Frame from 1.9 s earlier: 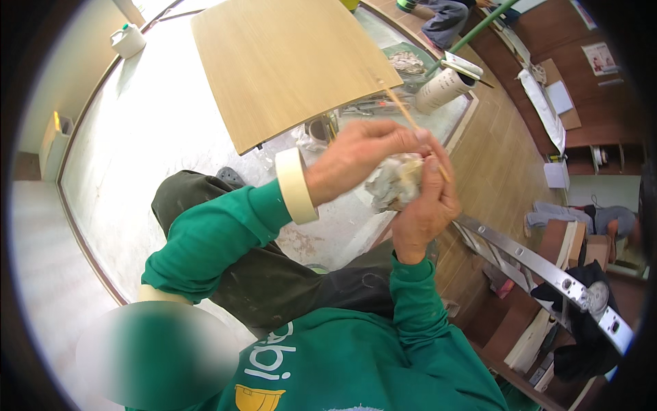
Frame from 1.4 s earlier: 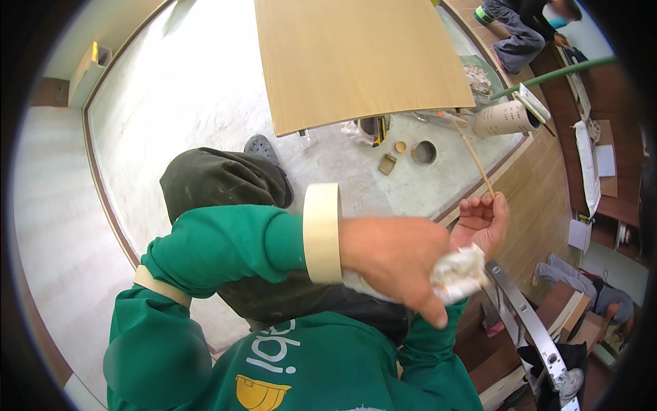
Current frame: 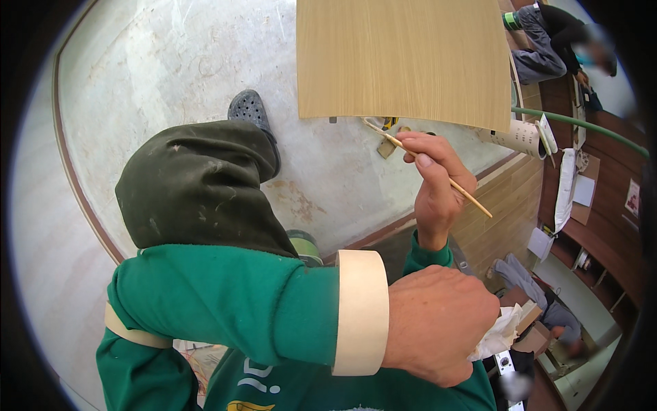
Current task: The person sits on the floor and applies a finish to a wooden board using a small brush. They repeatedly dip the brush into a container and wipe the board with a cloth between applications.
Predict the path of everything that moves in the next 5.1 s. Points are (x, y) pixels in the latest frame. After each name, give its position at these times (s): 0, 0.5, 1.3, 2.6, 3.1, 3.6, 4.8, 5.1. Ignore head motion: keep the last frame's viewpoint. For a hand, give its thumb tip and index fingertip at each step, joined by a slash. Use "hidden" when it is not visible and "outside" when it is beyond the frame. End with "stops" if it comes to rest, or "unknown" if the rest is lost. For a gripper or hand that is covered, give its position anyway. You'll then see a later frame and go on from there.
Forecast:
thin wooden-handled paintbrush: (428, 166) (424, 160) (425, 159) (436, 157) (429, 154) (429, 154) (440, 162) (438, 153)
crumpled stained white cloth: (497, 331) (503, 330) (505, 321) (505, 320) (503, 319) (501, 315) (481, 318) (458, 312)
left hand: (457, 357)/(438, 332) (457, 354)/(443, 330) (459, 348)/(442, 324) (454, 346)/(435, 324) (454, 346)/(436, 323) (456, 345)/(437, 318) (442, 350)/(417, 324) (425, 342)/(404, 314)
right hand: (419, 156)/(409, 142) (409, 149)/(401, 139) (411, 147)/(401, 138) (422, 144)/(411, 135) (413, 141)/(401, 132) (417, 140)/(400, 130) (424, 149)/(412, 140) (422, 140)/(412, 131)

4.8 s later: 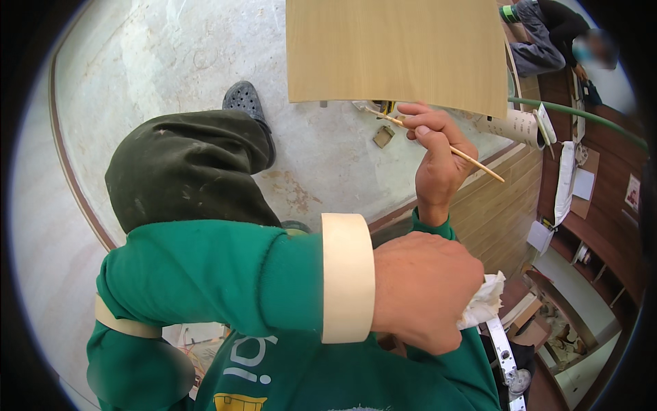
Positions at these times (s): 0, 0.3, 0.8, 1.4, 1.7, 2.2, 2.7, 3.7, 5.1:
thin wooden-handled paintbrush: (436, 141) (434, 132) (429, 130) (429, 131) (428, 129) (428, 128) (431, 131) (459, 213) (436, 257)
crumpled stained white cloth: (483, 301) (458, 296) (455, 298) (459, 299) (459, 297) (461, 297) (461, 298) (401, 220) (386, 271)
left hand: (443, 335)/(416, 308) (425, 328)/(402, 298) (424, 329)/(399, 301) (423, 331)/(400, 301) (422, 329)/(400, 300) (422, 329)/(400, 299) (423, 330)/(400, 299) (402, 261)/(397, 234) (422, 230)/(438, 211)
right hand: (420, 127)/(406, 118) (417, 118)/(406, 110) (413, 117)/(401, 109) (412, 115)/(401, 109) (411, 116)/(400, 108) (414, 116)/(401, 109) (416, 116)/(402, 109) (456, 187)/(447, 173) (439, 246)/(429, 237)

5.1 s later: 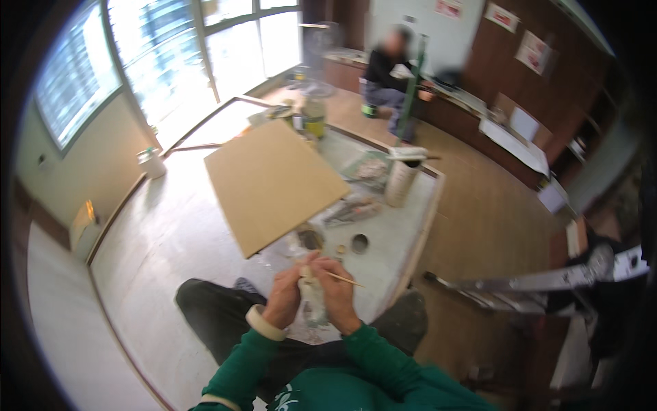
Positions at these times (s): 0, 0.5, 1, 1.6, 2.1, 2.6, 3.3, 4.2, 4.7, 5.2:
thin wooden-handled paintbrush: (331, 273) (195, 183) (197, 204) (190, 211) (187, 210) (186, 214) (187, 218) stops
crumpled stained white cloth: (312, 298) (335, 310) (285, 283) (269, 282) (262, 282) (261, 273) (266, 270) (269, 271) (284, 292) (274, 282)
left hand: (301, 263)/(317, 255) (189, 174)/(202, 167) (188, 176)/(199, 179) (181, 183)/(191, 183) (170, 185)/(185, 181) stops
right hand: (317, 264)/(313, 266) (336, 276)/(325, 279) (280, 261)/(280, 263) (268, 262)/(270, 264) (260, 261)/(264, 261) (262, 256)/(267, 255) (268, 251)/(272, 252) (269, 257)/(274, 256) (278, 266)/(281, 267) (274, 257)/(275, 259)

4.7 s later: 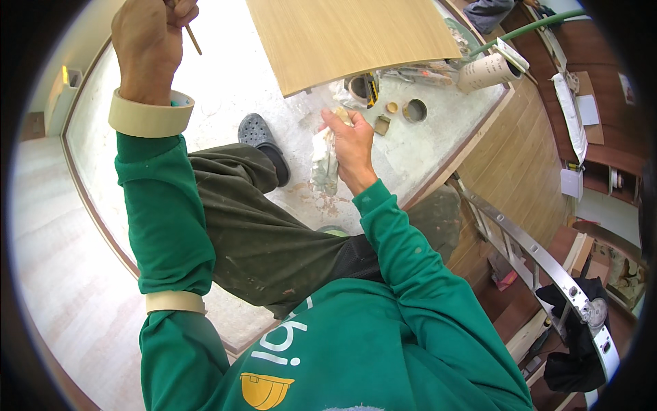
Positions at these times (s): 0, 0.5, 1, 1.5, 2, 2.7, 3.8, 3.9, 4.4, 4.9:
thin wooden-handled paintbrush: (186, 23) (190, 27) (193, 33) (195, 33) (193, 35) (194, 34) (190, 39) (191, 39) (192, 36) (198, 30)
crumpled stained white cloth: (325, 156) (314, 138) (309, 130) (315, 125) (304, 134) (294, 131) (294, 125) (292, 126) (287, 129) (280, 129)
right hand: (327, 116)/(330, 117) (326, 101)/(323, 104) (321, 87)/(324, 92) (325, 87)/(326, 92) (314, 94)/(316, 97) (306, 91)/(312, 95) (312, 89)/(313, 93) (311, 89)/(311, 94) (304, 92)/(306, 95) (296, 94)/(299, 96)

